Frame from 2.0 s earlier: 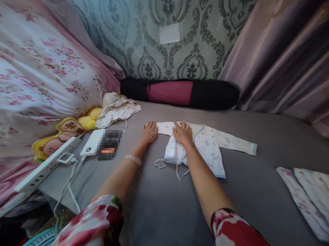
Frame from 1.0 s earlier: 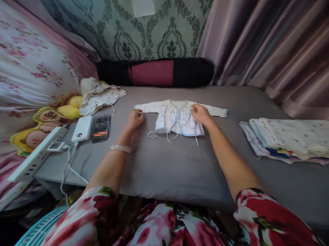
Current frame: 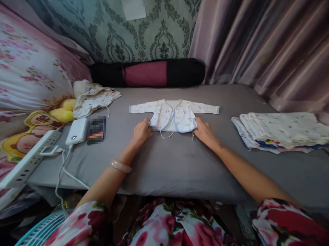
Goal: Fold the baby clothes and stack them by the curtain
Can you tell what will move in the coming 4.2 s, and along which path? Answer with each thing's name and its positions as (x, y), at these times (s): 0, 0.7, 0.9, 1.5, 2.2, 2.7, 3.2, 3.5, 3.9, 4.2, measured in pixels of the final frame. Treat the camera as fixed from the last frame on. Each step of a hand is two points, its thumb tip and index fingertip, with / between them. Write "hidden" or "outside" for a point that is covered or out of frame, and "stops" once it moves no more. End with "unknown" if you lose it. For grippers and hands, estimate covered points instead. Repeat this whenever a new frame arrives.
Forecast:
left hand: (150, 127)/(151, 122) (146, 131)/(154, 124) (161, 124)/(163, 119) (164, 127)/(165, 126) (171, 124)/(172, 126) (174, 122)/(174, 127) (155, 120)/(151, 120) (154, 120)/(153, 123) (151, 122)/(151, 123) (151, 123)/(152, 123)
right hand: (197, 128)/(195, 121) (201, 131)/(196, 132) (190, 122)/(187, 124) (176, 107)/(173, 109) (172, 106)/(172, 107) (176, 106)/(174, 107) (164, 106)/(163, 104) (161, 111)/(164, 106) stops

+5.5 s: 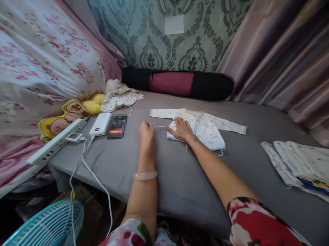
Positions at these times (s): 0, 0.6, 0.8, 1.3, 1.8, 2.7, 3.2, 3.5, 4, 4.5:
left hand: (151, 124)/(151, 126) (167, 112)/(168, 113) (183, 117)/(185, 110) (189, 129)/(191, 128) (191, 129)/(193, 127) (191, 124)/(189, 125) (196, 134)/(193, 135) (194, 130)/(192, 132) (190, 130)/(188, 132) (194, 126)/(192, 124)
right hand: (168, 128)/(175, 118) (200, 115)/(197, 115) (204, 123)/(201, 124) (196, 136)/(195, 136) (200, 132)/(200, 133) (204, 125)/(204, 126) (219, 144)/(218, 137) (217, 148)/(219, 136) (223, 151)/(216, 148) (225, 132)/(221, 132)

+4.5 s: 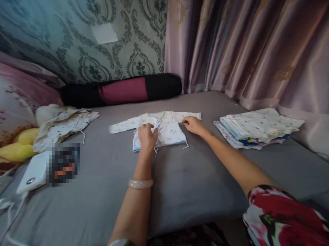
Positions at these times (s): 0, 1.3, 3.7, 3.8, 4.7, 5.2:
left hand: (157, 129)/(155, 127) (174, 133)/(174, 133) unknown
right hand: (185, 124)/(183, 124) (175, 120)/(171, 120) (163, 118)/(162, 118) (164, 118)/(162, 116) (157, 121)/(160, 117) (159, 124)/(161, 117)

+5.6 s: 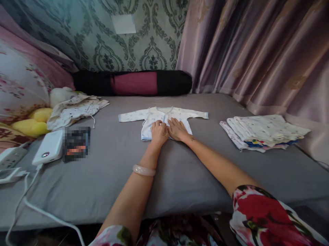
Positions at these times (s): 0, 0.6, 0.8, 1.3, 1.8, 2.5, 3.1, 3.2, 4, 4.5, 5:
left hand: (166, 128)/(166, 126) (171, 130)/(169, 125) (172, 128)/(170, 124) (173, 131)/(169, 124) (170, 127)/(170, 125) (164, 127)/(160, 122) (165, 127)/(162, 123) (162, 122)/(160, 122) (146, 121)/(144, 123) (144, 120)/(144, 120) (142, 121)/(142, 121)
right hand: (167, 127)/(168, 121) (176, 125)/(178, 119) (174, 124)/(176, 120) (169, 112)/(172, 109) (169, 110)/(169, 110) (163, 112)/(161, 112) (161, 110)/(159, 109) (161, 110)/(159, 110) (151, 113)/(152, 109) (151, 113)/(152, 109) (151, 111)/(151, 108)

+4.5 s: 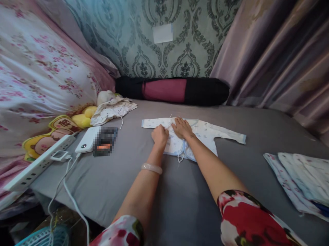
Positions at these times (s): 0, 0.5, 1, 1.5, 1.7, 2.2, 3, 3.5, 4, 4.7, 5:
left hand: (165, 130)/(164, 130) (162, 131)/(162, 131) (163, 132)/(163, 130) (167, 132)/(163, 130) (175, 140)/(172, 134) (186, 146)/(186, 145) (188, 149)/(187, 141) stops
right hand: (172, 124)/(175, 119) (173, 121)/(174, 118) (194, 128)/(198, 124) (191, 137)/(193, 131) (186, 143)/(189, 135) (187, 149)/(189, 140) (194, 142)/(195, 139) (188, 128)/(191, 124) (188, 125)/(193, 121) (208, 128)/(210, 127) (238, 130)/(235, 129)

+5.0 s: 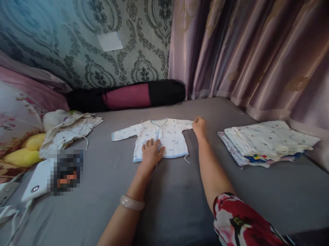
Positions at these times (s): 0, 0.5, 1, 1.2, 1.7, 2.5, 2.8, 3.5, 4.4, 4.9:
left hand: (163, 147)/(159, 141) (175, 127)/(177, 126) (179, 126)/(178, 121) (181, 127)/(177, 120) (182, 129)/(177, 120) (160, 138)/(155, 125) (161, 135)/(160, 128) (157, 134)/(158, 126) (163, 136)/(161, 128) (161, 138)/(160, 130)
right hand: (197, 119)/(196, 119) (203, 124)/(207, 125) (203, 112)/(202, 114) (202, 112)/(199, 113) (189, 110)/(187, 112) (159, 130)/(157, 125) (169, 126)/(166, 121) (159, 129)/(160, 124) (167, 126)/(170, 120) (173, 129)/(173, 122)

